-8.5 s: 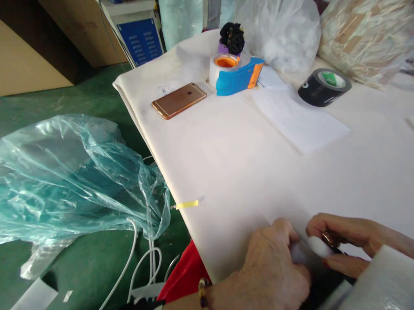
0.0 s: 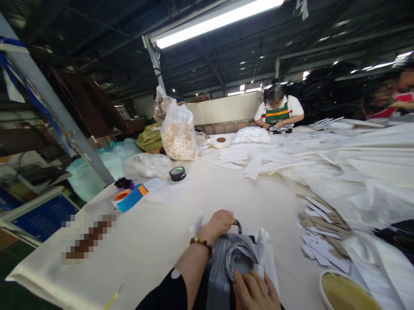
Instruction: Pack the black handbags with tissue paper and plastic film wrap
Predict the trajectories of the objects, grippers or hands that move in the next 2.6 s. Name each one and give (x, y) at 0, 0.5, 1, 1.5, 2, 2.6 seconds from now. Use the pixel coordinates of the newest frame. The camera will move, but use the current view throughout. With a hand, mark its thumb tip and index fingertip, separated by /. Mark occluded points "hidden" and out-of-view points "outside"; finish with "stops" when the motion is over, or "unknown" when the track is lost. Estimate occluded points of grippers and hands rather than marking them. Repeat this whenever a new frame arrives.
black handbag with wrapped handles and straps: (233, 267) (215, 243) (206, 245) (199, 241) (197, 243) (197, 247)
left hand: (232, 226)/(229, 224) (258, 243)/(259, 243) (256, 260)/(252, 262) (230, 269)/(231, 266) (236, 272)/(250, 255) (233, 271)/(248, 264)

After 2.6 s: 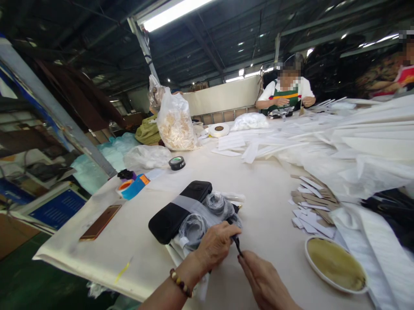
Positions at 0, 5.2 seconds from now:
left hand: (229, 239)/(243, 234) (195, 293)/(196, 273)

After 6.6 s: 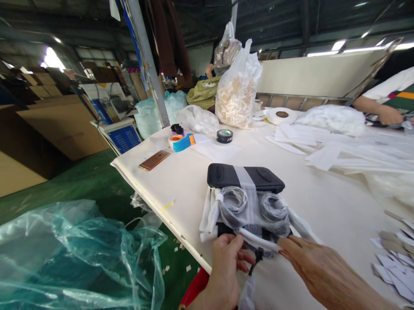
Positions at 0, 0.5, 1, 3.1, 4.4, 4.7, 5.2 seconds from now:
black handbag with wrapped handles and straps: (250, 204) (248, 203) (249, 202) (239, 204) stops
left hand: (245, 231)/(242, 241) (252, 229)/(248, 241) (256, 236)/(251, 240) unknown
right hand: (287, 248)/(281, 258) (272, 240)/(270, 249) (268, 240)/(264, 244) (276, 252)/(252, 247) unknown

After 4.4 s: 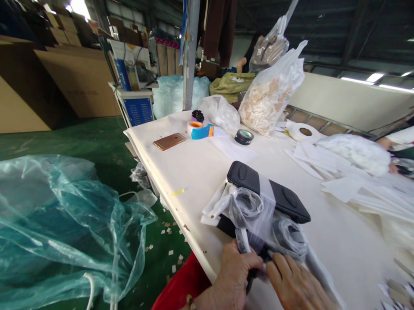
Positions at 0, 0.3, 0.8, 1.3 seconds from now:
left hand: (265, 262)/(253, 254) (259, 263)/(253, 250) (256, 259)/(248, 249) (256, 258)/(249, 255)

